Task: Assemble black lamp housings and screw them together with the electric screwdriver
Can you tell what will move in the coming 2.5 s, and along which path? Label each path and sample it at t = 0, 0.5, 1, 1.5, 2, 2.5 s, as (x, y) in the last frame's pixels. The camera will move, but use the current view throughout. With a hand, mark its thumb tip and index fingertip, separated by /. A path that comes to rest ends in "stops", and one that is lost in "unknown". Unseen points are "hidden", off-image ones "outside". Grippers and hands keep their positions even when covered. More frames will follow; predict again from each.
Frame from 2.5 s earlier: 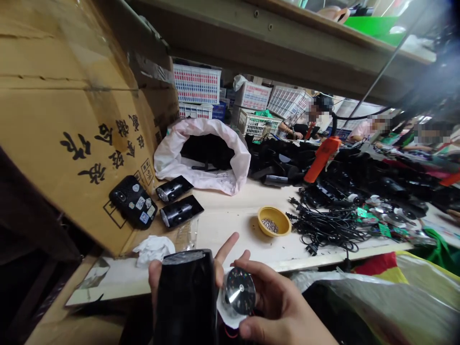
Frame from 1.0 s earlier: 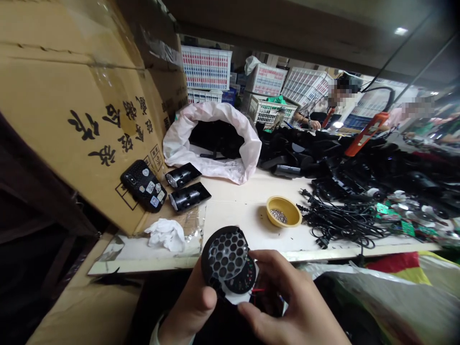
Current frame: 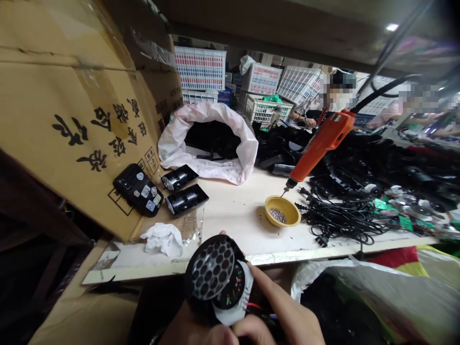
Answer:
black lamp housing shell with honeycomb grille: (212, 276) (220, 257) (229, 263) (228, 270) (221, 263) (215, 257)
small fan module in white frame: (235, 291) (222, 260) (227, 269) (229, 275) (217, 274) (213, 269)
black power cord with circuit board: hidden (253, 292) (258, 290) (237, 299) (237, 295) (236, 275)
left hand: (217, 312)/(225, 249) (207, 263)/(201, 237) (213, 269)/(223, 237) (217, 265)/(215, 236) (220, 292)/(210, 242) (217, 276)/(201, 239)
right hand: (241, 316)/(245, 259) (254, 321)/(250, 289) (277, 301)/(260, 296) (250, 314)/(232, 305) (257, 309)/(241, 279) (267, 280)/(250, 265)

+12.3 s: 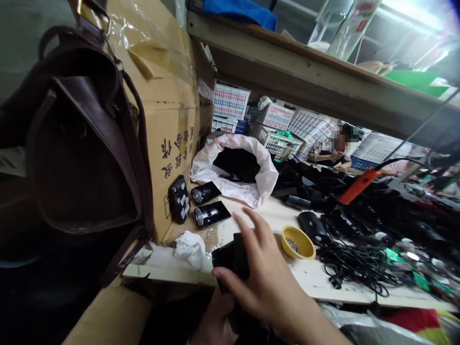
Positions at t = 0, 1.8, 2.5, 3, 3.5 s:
black lamp housing shell with honeycomb grille: (229, 268) (260, 283) (264, 289) (252, 271) (250, 258)
black power cord with circuit board: hidden hidden hidden (288, 328) (276, 289)
black slotted housing cover half: (243, 264) (271, 299) (272, 307) (259, 265) (256, 251)
right hand: (222, 270)/(227, 221) (265, 276)/(257, 250) (267, 281)/(257, 257) (272, 250)/(260, 235) (272, 290)/(282, 312)

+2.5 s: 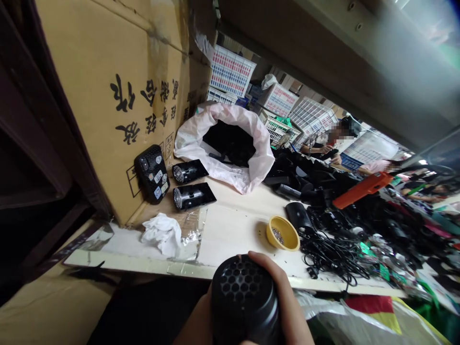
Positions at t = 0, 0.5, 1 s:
black lamp housing shell with honeycomb grille: (243, 299) (230, 273) (230, 255)
black power cord with circuit board: hidden outside (256, 294)
black slotted housing cover half: (250, 324) (241, 265) (239, 246)
right hand: (248, 290)/(240, 256) (259, 251)/(246, 228) (252, 296)/(260, 321)

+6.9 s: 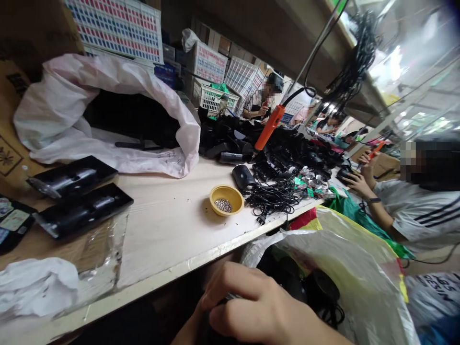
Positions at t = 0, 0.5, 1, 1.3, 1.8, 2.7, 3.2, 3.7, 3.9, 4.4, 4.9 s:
black lamp housing shell with honeycomb grille: hidden (224, 323) (233, 310) (229, 308) (173, 245) (191, 246) (193, 251) (194, 254) (193, 253) (192, 254) (184, 257)
black slotted housing cover half: hidden (231, 343) (240, 336) (235, 331) (183, 240) (199, 240) (202, 252) (202, 255) (201, 255) (200, 249) (192, 252)

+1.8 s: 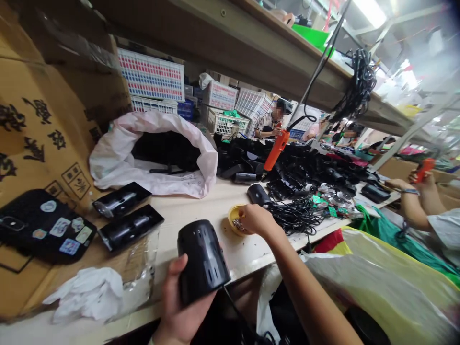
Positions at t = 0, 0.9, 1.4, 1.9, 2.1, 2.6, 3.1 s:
black lamp housing shell with honeycomb grille: (201, 261) (216, 263) (218, 268) (219, 271) (218, 270) (217, 271) (209, 273)
black slotted housing cover half: (209, 256) (222, 257) (226, 269) (226, 272) (225, 273) (224, 267) (217, 269)
left hand: (190, 257)/(206, 246) (218, 249)/(207, 238) (221, 253)/(211, 239) (218, 255)/(211, 237) (218, 255)/(210, 235) (215, 257)/(208, 235) (202, 263)/(198, 235)
right hand: (236, 216)/(238, 219) (234, 216)/(238, 221) (207, 236)/(216, 240) (205, 242)/(209, 229) (206, 244)/(204, 228) (221, 215)/(219, 220) (232, 223)/(235, 221)

